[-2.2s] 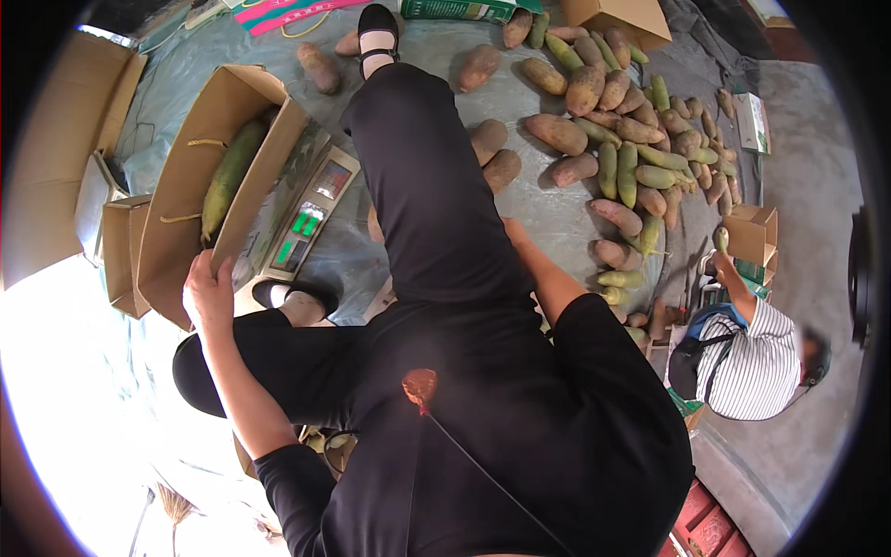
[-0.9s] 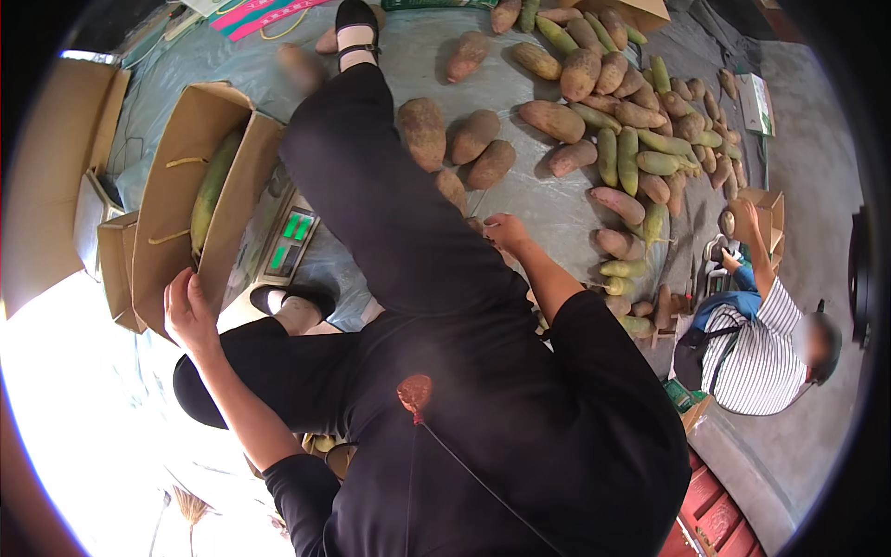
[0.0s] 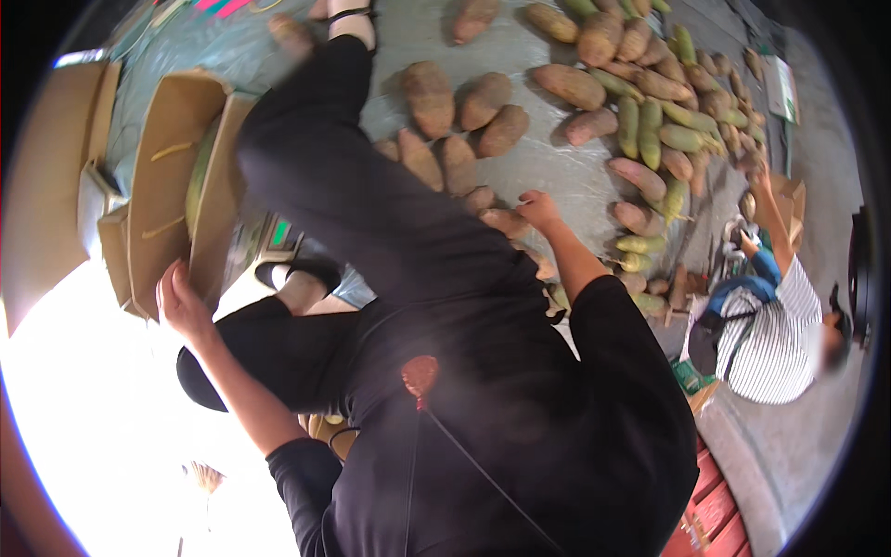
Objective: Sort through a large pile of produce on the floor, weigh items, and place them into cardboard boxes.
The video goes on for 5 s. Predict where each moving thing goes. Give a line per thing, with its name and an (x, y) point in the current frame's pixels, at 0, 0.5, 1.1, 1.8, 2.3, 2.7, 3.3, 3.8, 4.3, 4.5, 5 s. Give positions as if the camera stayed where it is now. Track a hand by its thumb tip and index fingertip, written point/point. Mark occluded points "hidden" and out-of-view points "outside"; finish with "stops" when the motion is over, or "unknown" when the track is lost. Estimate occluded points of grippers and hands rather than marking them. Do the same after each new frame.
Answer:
cardboard produce box with yellow handles: hidden hidden hidden hidden hidden hidden (407, 445) (407, 445) (407, 445) (402, 441) (428, 447)
oblong brown produce: (504, 223) (517, 203) (533, 180) (188, 157) (258, 111) stops
left hand: (177, 270)/(177, 262) (178, 265)/(177, 259) (173, 275)/(175, 270) (171, 282)/(180, 274) (173, 278)/(183, 274) (167, 280)/(176, 272) (202, 407)/(199, 402) (364, 434)/(351, 455) (414, 440)/(425, 457) (428, 431)/(439, 432) (473, 428)/(475, 426)
right hand: (519, 208)/(521, 199) (492, 216)/(491, 201) (533, 181)/(543, 163) (150, 209)/(136, 169) (205, 61)/(207, 42) (248, 47)/(254, 31) (256, 26)/(259, 14) (267, 4)/outside outside outside outside

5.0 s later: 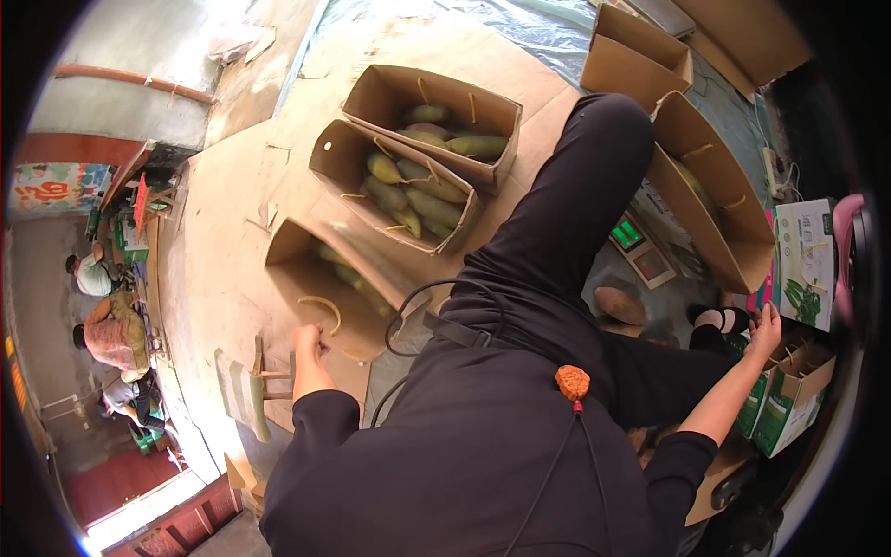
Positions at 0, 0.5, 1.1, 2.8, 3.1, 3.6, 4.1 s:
cardboard produce box with yellow handles: (334, 287) (337, 331) stops
cardboard produce box with yellow handles: (394, 187) (394, 187) (379, 217) (364, 259) stops
cardboard produce box with yellow handles: (434, 125) (434, 125) (434, 125) (414, 149) (388, 183) (399, 198) (399, 198)
left hand: (320, 325)/(320, 326) (314, 261)/(296, 234) (345, 264)/(359, 261) (387, 186)/(401, 186) (355, 227)/(375, 232) (557, 46)/(549, 43) (645, 119)/(615, 111)
right hand: (768, 304)/(768, 300) (762, 306)/(763, 303) (759, 308)/(760, 305) (748, 296)/(750, 296) (748, 290)/(749, 289) (757, 275)/(751, 282) (750, 261)/(747, 287)

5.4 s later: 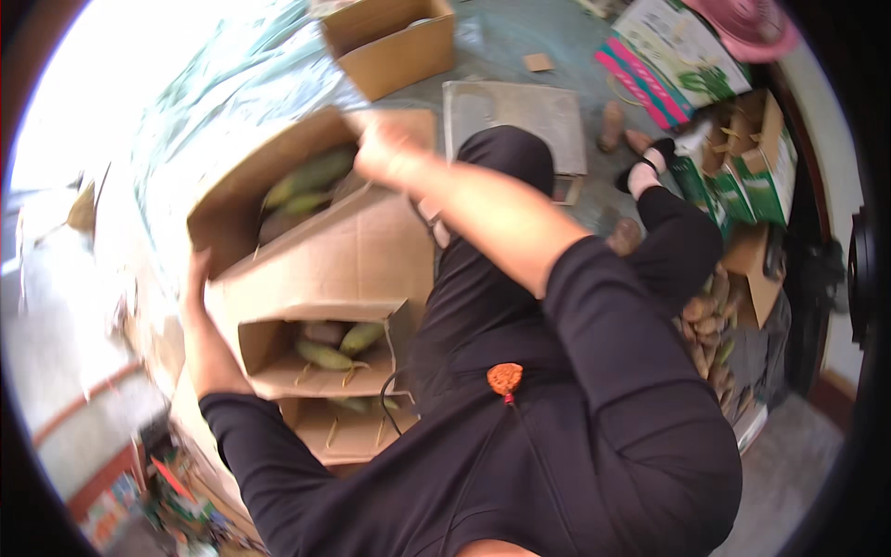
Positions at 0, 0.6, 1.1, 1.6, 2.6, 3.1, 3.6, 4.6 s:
cardboard produce box with yellow handles: (285, 195) (289, 269) stops
green and white carton with yellow handles: (759, 156) (759, 156) (759, 156) (753, 151) (769, 180) (764, 190) (659, 116) (549, 102)
left hand: (213, 245)/(212, 248) (194, 264)/(187, 265) (701, 240)/(715, 207) (767, 233)/(774, 218) (748, 210)/(754, 203) (648, 129)/(662, 110) (588, 133)/(613, 121) (493, 127)/(502, 124)
right hand: (369, 154)/(371, 155) (329, 183)/(341, 181) (714, 128)/(709, 128) (752, 148)/(766, 161) (791, 224)/(791, 219) (814, 263)/(813, 245) (770, 157)/(752, 122) (670, 262)/(666, 256)

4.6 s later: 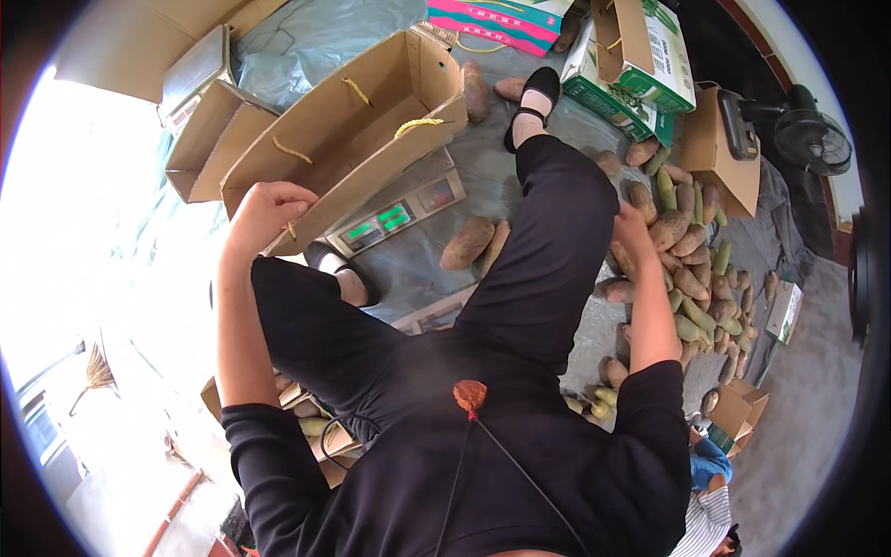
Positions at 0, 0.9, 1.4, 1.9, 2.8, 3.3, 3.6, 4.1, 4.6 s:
green and white carton with yellow handles: (348, 139) (370, 139) (393, 133) (383, 126) (332, 157) (370, 132) (373, 133) (377, 144) (383, 135)
oval brown produce: hidden hidden (562, 264) (563, 268) (370, 111) hidden hidden hidden (337, 180)
left hand: (299, 209)/(311, 195) (337, 205)/(335, 176) (336, 191)/(335, 181) (330, 209)/(329, 197) (322, 219)/(329, 209) (339, 213)/(336, 216) (333, 216)/(337, 204) (324, 215)/(323, 203) (322, 217)/(322, 211)
right hand: (605, 212)/(602, 206) (559, 261)/(558, 259) (560, 289)/(568, 286) (561, 258)/(574, 275) (406, 139)/(376, 78) (327, 206)/(317, 195) (303, 190)/(294, 176) (613, 147)/(620, 141) (560, 227)/(580, 248)

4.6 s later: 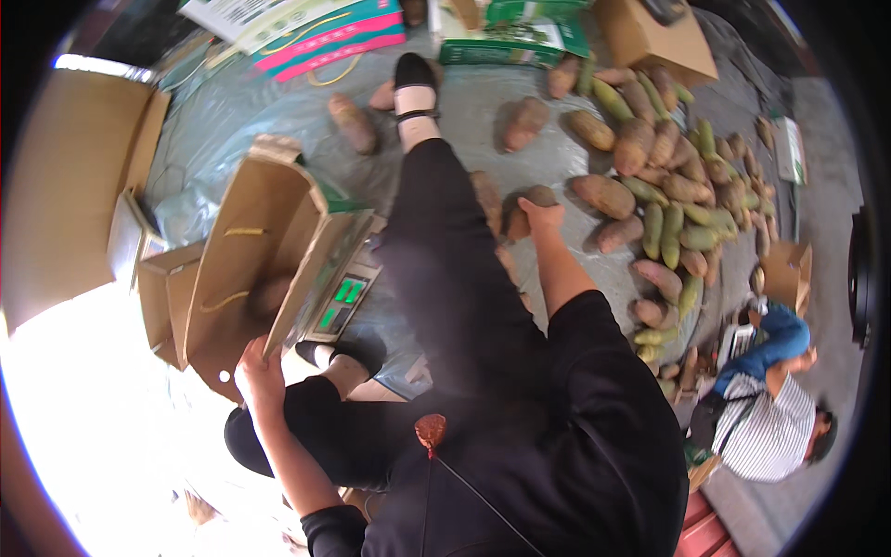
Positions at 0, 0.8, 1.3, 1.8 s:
oval brown produce: (529, 210) (327, 103) (267, 278) hidden
left hand: (274, 350)/(273, 343) (284, 349)/(285, 336) stops
right hand: (521, 201)/(553, 209) (423, 105)/outside (293, 288)/(263, 258) (240, 292)/(228, 279)

